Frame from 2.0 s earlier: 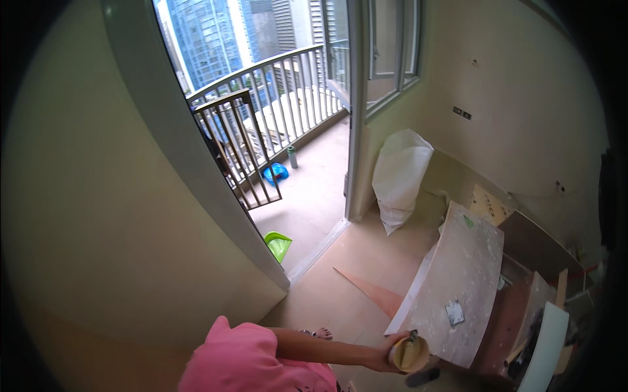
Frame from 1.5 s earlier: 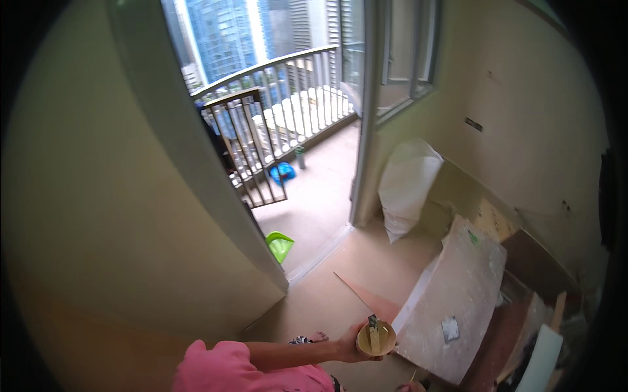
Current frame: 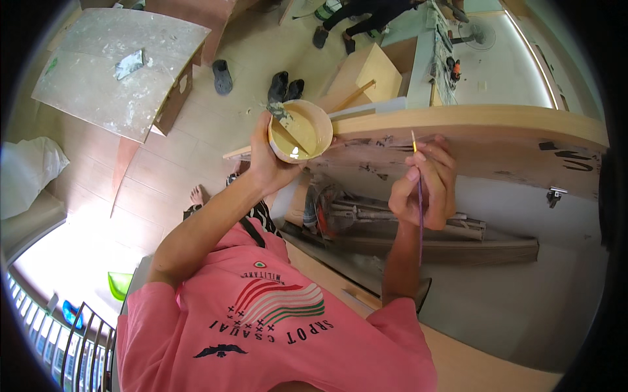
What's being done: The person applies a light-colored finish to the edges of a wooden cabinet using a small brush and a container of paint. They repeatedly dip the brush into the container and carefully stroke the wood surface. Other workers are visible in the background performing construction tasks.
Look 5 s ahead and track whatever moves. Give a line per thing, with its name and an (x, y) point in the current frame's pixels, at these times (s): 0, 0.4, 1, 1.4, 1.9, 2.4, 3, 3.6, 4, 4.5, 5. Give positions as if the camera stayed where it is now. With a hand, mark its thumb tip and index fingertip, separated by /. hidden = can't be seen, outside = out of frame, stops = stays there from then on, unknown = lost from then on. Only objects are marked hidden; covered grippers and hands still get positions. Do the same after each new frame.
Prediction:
thin purple-handled paintbrush: (420, 194) (422, 190) (423, 188) (423, 188) (432, 188) (457, 194) (467, 194) (462, 194) (453, 194) (446, 194) (431, 193)
left hand: (263, 108)/(311, 113) (263, 109)/(306, 110) (275, 110)/(300, 109) (275, 110)/(302, 109) (273, 110)/(304, 109) (270, 111)/(304, 108) (263, 111)/(305, 109) (264, 111)/(306, 110) unknown
right hand: (420, 164)/(419, 151) (422, 158)/(422, 145) (424, 152)/(421, 139) (422, 152)/(418, 140) (432, 154)/(432, 141) (458, 162)/(463, 149) (468, 160)/(473, 147) (463, 161)/(464, 147) (455, 161)/(453, 145) (445, 162)/(444, 146) (427, 160)/(423, 145)

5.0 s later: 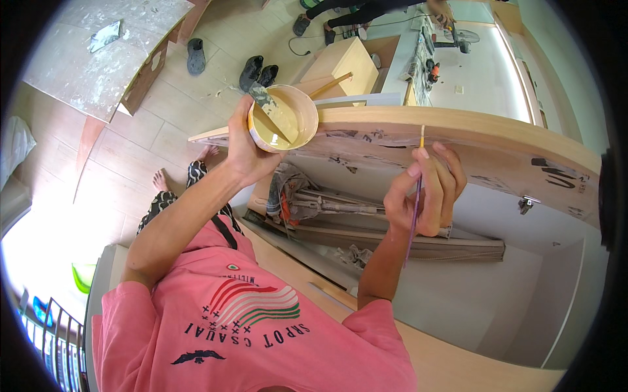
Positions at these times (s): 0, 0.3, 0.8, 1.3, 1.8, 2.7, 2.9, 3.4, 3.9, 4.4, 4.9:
paper cup of cream paint with a mixing blade: (283, 118) (276, 119) (193, 135) (169, 153) (189, 181) (225, 250) (216, 239) (180, 201) (258, 187) (313, 177) (285, 155)
thin purple-handled paintbrush: (418, 196) (397, 208) (360, 216) (304, 220) (333, 257) (308, 296) (298, 294) (280, 284) (335, 269) (372, 226) (387, 196)
left hand: (246, 94)/(288, 95) (239, 94)/(284, 95) (162, 111)/(209, 112) (137, 127)/(192, 124) (134, 155)/(199, 138) (175, 215)/(228, 211) (165, 193)/(220, 195) (136, 142)/(188, 150) (213, 142)/(270, 148) (271, 148)/(325, 148) (250, 134)/(284, 131)
right hand: (415, 163)/(415, 148) (394, 175)/(395, 166) (357, 189)/(364, 181) (285, 189)/(299, 189) (291, 242)/(295, 241) (268, 291)/(269, 291) (254, 286)/(253, 286) (228, 277)/(228, 269) (302, 257)/(312, 250) (359, 223)/(364, 216) (379, 173)/(383, 166)

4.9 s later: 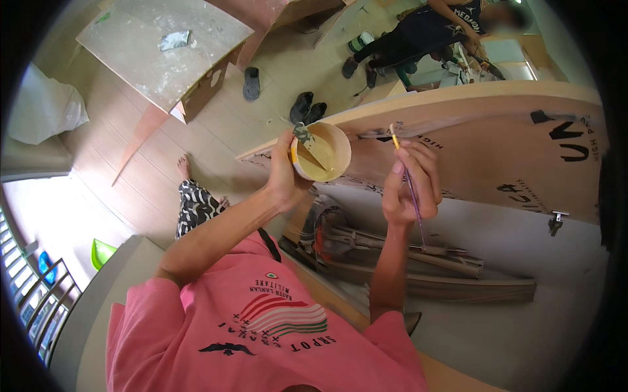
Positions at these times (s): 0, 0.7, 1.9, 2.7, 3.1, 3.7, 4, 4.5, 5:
paper cup of cream paint with a mixing blade: (321, 151) (308, 142) stops
thin purple-handled paintbrush: (409, 181) (420, 167) (412, 164) (409, 167) (408, 168) (402, 168) (396, 168) (391, 169) (389, 169)
left hand: (293, 126)/(322, 130) (280, 125)/(302, 124) (281, 123)/(304, 122) (282, 124)/(303, 123) (282, 124)/(303, 123) (282, 124)/(302, 123) (282, 124)/(302, 124) (282, 126)/(306, 123) (282, 127)/(308, 123)
right hand: (401, 161)/(403, 148) (414, 139)/(413, 128) (406, 135)/(402, 126) (403, 138)/(398, 129) (403, 139)/(399, 129) (396, 139)/(393, 129) (391, 140)/(385, 129) (386, 141)/(378, 130) (383, 141)/(375, 131)

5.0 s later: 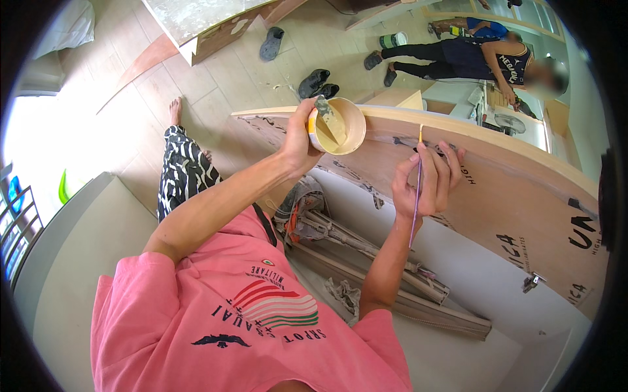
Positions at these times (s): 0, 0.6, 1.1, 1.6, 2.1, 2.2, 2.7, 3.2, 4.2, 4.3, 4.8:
thin purple-handled paintbrush: (417, 187) (456, 203) (459, 203) (453, 201) (463, 205) (465, 205) (452, 201) (451, 201) (426, 191) (427, 192) (419, 188)
right hand: (420, 155)/(419, 144) (463, 172)/(468, 162) (464, 171)/(469, 161) (461, 168)/(465, 157) (469, 174)/(475, 163) (471, 174)/(477, 162) (460, 168)/(465, 157) (455, 166)/(461, 155) (431, 160)/(432, 147) (430, 160)/(433, 148) (420, 156)/(421, 144)

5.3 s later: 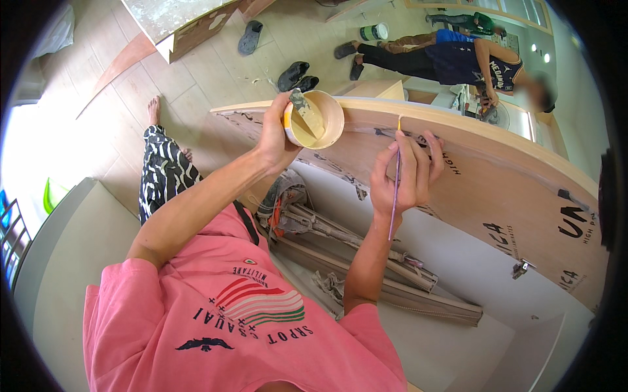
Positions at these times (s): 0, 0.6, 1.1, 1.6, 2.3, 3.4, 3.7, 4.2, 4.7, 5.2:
thin purple-handled paintbrush: (396, 177) (400, 178) (402, 179) (400, 177) (397, 176) (396, 177) (396, 177) (396, 175) (426, 184) (451, 190)
right hand: (400, 147)/(401, 133) (403, 148)/(404, 135) (408, 150)/(409, 136) (401, 147)/(400, 133) (401, 147)/(401, 133) (398, 145)/(402, 135) (397, 144)/(401, 136) (398, 141)/(402, 135) (432, 158)/(439, 149) (459, 163)/(469, 154)

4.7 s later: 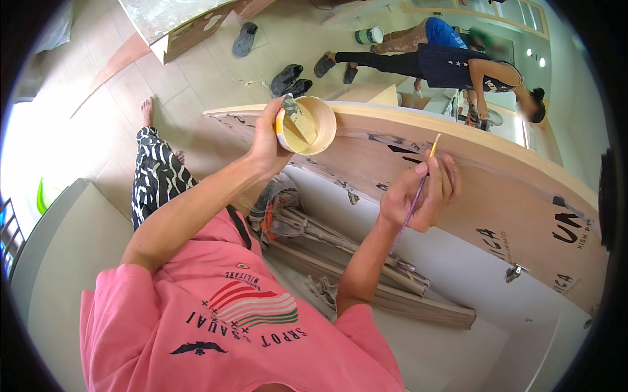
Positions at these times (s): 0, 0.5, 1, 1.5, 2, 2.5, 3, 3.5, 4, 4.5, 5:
thin purple-handled paintbrush: (419, 191) (444, 198) (449, 202) (459, 208) (455, 206) (485, 218) (482, 219) (486, 222) (491, 221) (480, 217) (482, 219)
right hand: (426, 165)/(433, 157) (453, 170)/(463, 162) (460, 174)/(470, 165) (471, 178)/(480, 169) (468, 176)/(475, 167) (496, 186)/(505, 180) (496, 189)/(503, 179) (498, 189)/(505, 182) (500, 190)/(509, 183) (492, 184)/(498, 176) (489, 184)/(496, 178)

